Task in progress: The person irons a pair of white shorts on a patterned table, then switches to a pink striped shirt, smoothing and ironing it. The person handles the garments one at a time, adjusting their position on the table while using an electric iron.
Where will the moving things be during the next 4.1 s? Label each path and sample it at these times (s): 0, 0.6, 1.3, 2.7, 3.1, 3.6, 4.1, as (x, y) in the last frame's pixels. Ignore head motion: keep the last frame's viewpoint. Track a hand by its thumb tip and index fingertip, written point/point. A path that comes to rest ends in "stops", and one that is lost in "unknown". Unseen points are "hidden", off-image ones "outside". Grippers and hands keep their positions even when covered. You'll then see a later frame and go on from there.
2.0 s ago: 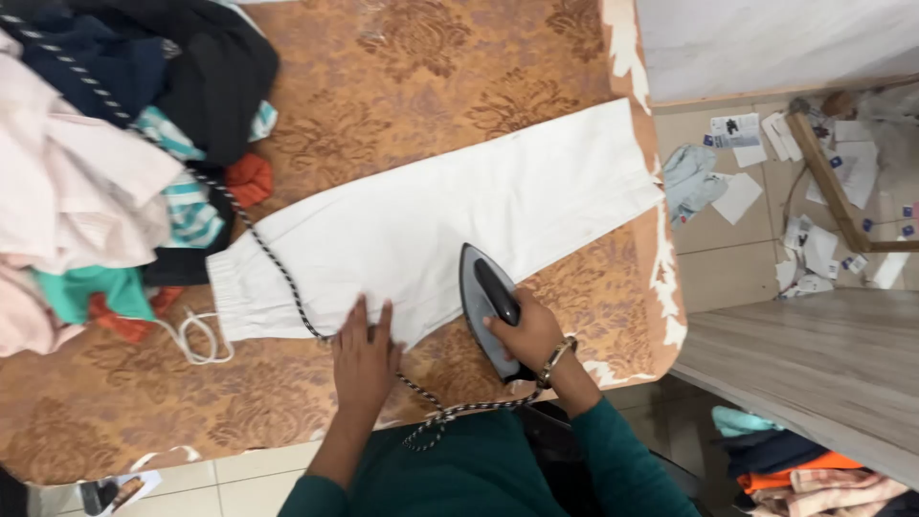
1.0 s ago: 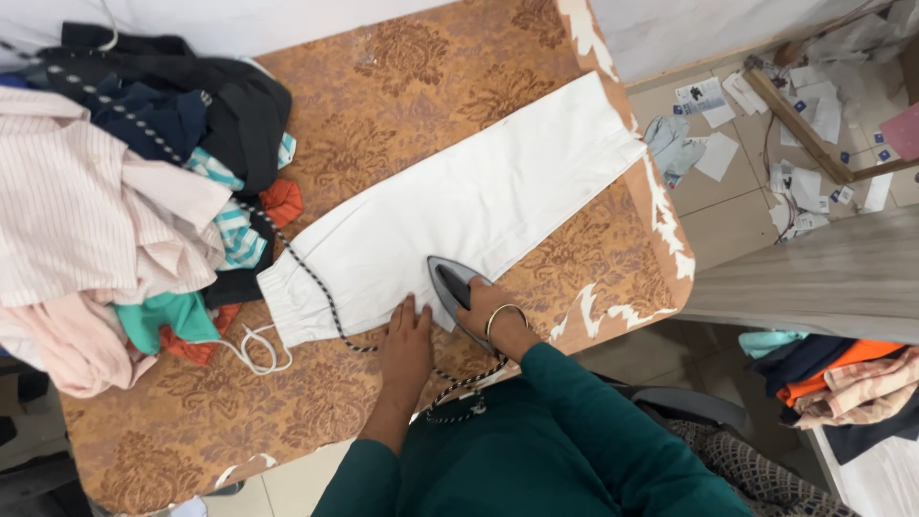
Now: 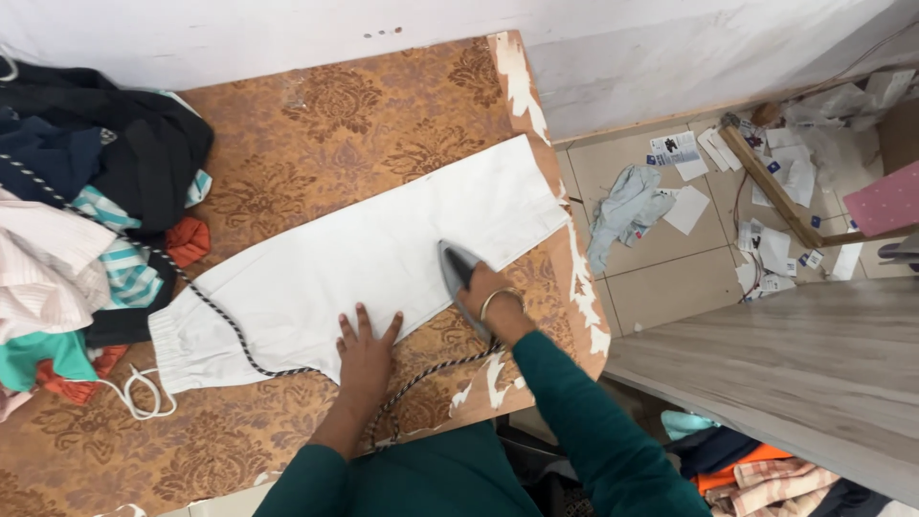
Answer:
black and grey electric iron: (462, 283) (545, 261) (336, 362) (91, 470) stops
white drawstring shorts: (366, 270) (366, 270) (366, 270) (366, 270) (366, 270) (364, 272) (364, 333)
left hand: (388, 358)/(399, 312) (394, 345)/(399, 311) (276, 433)/(255, 402) (216, 490)/(214, 482) (258, 353)/(268, 361) (213, 359)/(225, 356) (96, 349)/(100, 353)
right hand: (461, 288)/(480, 272) (533, 278)/(549, 273) (348, 394)/(359, 369) (243, 440)/(235, 417) (526, 258)/(523, 267) (516, 220)/(515, 228) (622, 226)/(621, 230)

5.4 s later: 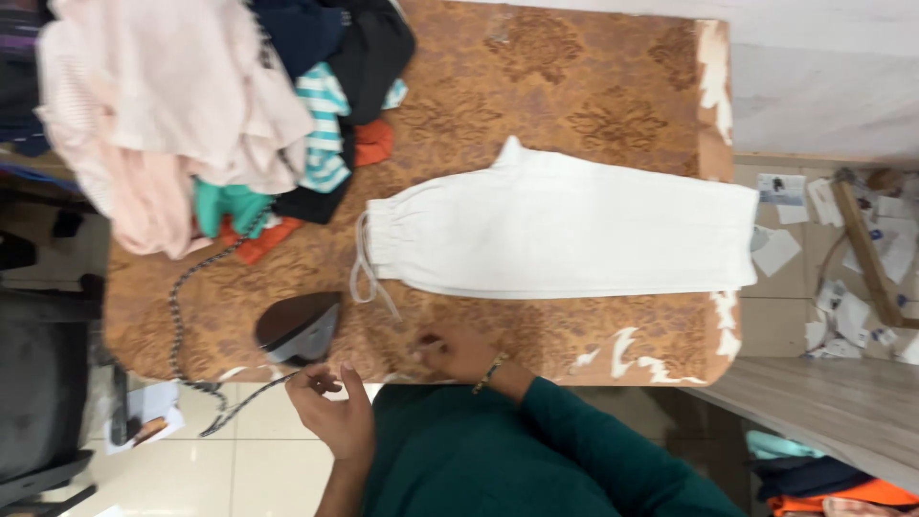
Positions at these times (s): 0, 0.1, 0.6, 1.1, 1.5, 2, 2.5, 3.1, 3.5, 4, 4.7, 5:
black and grey electric iron: (299, 330) (299, 330) (270, 322) (392, 265) (383, 239) (381, 231) (382, 236) (379, 224) (387, 234) (400, 222) (405, 220) (430, 227)
left hand: (348, 367)/(324, 370) (313, 373)/(284, 375) (299, 352)/(278, 341) (331, 240)/(331, 245) (361, 243)/(352, 250) (357, 248)/(349, 214) (357, 253)/(363, 236) (359, 237)/(361, 235) (353, 234)/(348, 228) (357, 228)/(363, 191) (387, 232)/(379, 197) (388, 228)/(378, 191)
right hand: (420, 357)/(422, 338) (366, 378)/(363, 346) (288, 361)/(301, 340) (395, 267)/(405, 258) (384, 236)/(398, 234) (377, 215)/(397, 225) (381, 222)/(402, 233) (379, 208)/(401, 219) (384, 221)/(409, 228) (400, 211)/(426, 218) (407, 206)/(433, 209) (431, 217)/(457, 218)

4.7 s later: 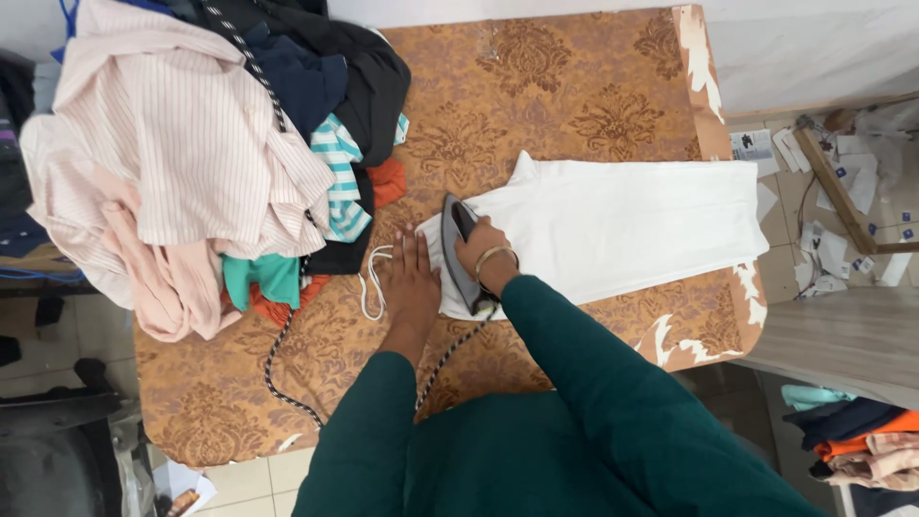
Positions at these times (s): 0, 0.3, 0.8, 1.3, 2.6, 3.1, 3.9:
black and grey electric iron: (462, 254) (487, 256) (495, 256) (516, 245) (556, 179) (538, 165) (589, 202)
left hand: (438, 267)/(421, 234) (437, 263)/(420, 229) (446, 262)/(436, 219) (473, 237)/(436, 206) (522, 226)/(516, 193) (522, 236)/(511, 209) (533, 233)/(506, 198)
right hand: (458, 239)/(481, 235) (483, 244)/(506, 239) (486, 256)/(510, 250) (511, 247)/(529, 245) (555, 174)/(568, 174) (537, 164)/(551, 155) (586, 205)/(601, 207)

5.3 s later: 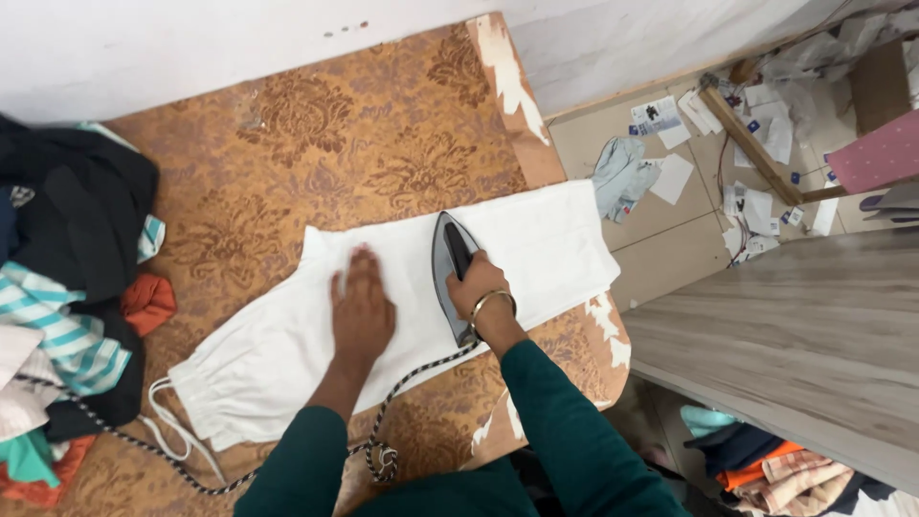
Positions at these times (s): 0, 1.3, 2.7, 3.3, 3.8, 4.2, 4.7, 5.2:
black and grey electric iron: (458, 273) (527, 254) (526, 266) (548, 235) (571, 281) (555, 312) (546, 349) (540, 384)
left hand: (384, 295)/(372, 254) (430, 275)/(418, 238) (448, 285)/(434, 246) (450, 286)/(438, 245) (446, 287)/(431, 245) (423, 327)/(399, 287) (361, 384)/(336, 349) (306, 448)/(279, 407)
right hand: (449, 274)/(469, 269) (531, 251)/(552, 246) (541, 270)/(560, 260) (561, 232)/(580, 227) (583, 281)/(598, 279) (564, 343)/(568, 342) (532, 392)/(541, 382) (507, 438)/(534, 425)

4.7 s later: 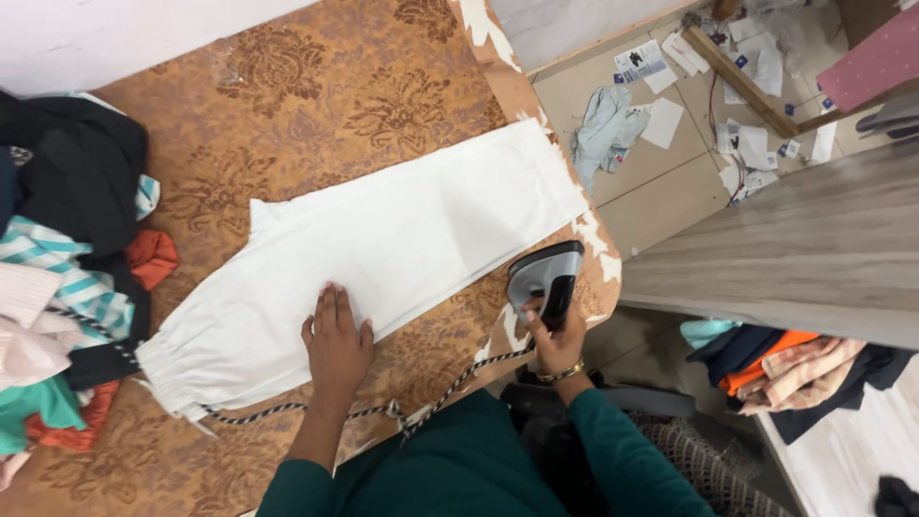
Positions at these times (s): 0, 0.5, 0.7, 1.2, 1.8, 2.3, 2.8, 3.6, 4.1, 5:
black and grey electric iron: (546, 284) (538, 330) (538, 329) (553, 329) stops
white drawstring shorts: (366, 261) (366, 261) (366, 261) (366, 261) (405, 168) (407, 127) (402, 91) (404, 49) (353, 62) (356, 73)
pink striped shirt: (29, 330) (29, 330) (29, 330) (29, 330) (29, 330) (29, 330) (29, 330) (29, 330) (29, 330) outside
left hand: (366, 321)/(339, 288) (318, 382)/(288, 342) (324, 388)/(308, 348) (317, 377)/(309, 345) (377, 261)/(372, 231) (394, 181)/(378, 153) (407, 136)/(387, 100) (402, 84)/(383, 48) (283, 229)/(241, 197) outside
right hand: (530, 310)/(539, 301) (511, 362)/(537, 350) (512, 365)/(538, 350) (590, 284)/(600, 260) (616, 163)/(599, 133) (531, 122)/(526, 91) (501, 103)/(503, 70) (509, 65)/(516, 27) (366, 51)/(373, 12) outside

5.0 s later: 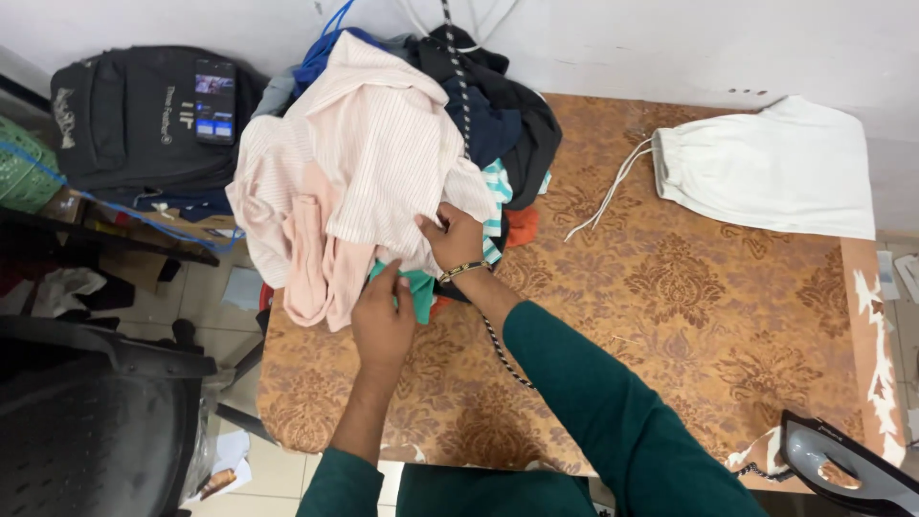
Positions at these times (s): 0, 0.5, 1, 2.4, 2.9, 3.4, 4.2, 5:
pink striped shirt: (373, 158) (337, 250) (374, 242) (630, 299) (579, 314) (586, 318) (682, 320) (774, 187)
peach garment: (319, 258) (319, 258) (319, 258) (366, 320) (449, 318) stops
left hand: (401, 278)/(396, 260) (386, 302)/(306, 284) (443, 317)/(445, 305) (432, 376)/(415, 331) (506, 312)/(496, 296) (595, 325)/(608, 312) (707, 228)/(697, 228) outside
right hand: (413, 219)/(430, 208) (416, 434)/(424, 424) (543, 388)/(545, 375) (856, 273)/(858, 266) (629, 382)/(641, 359) (677, 364)/(685, 346) (875, 288)/(860, 265) outside

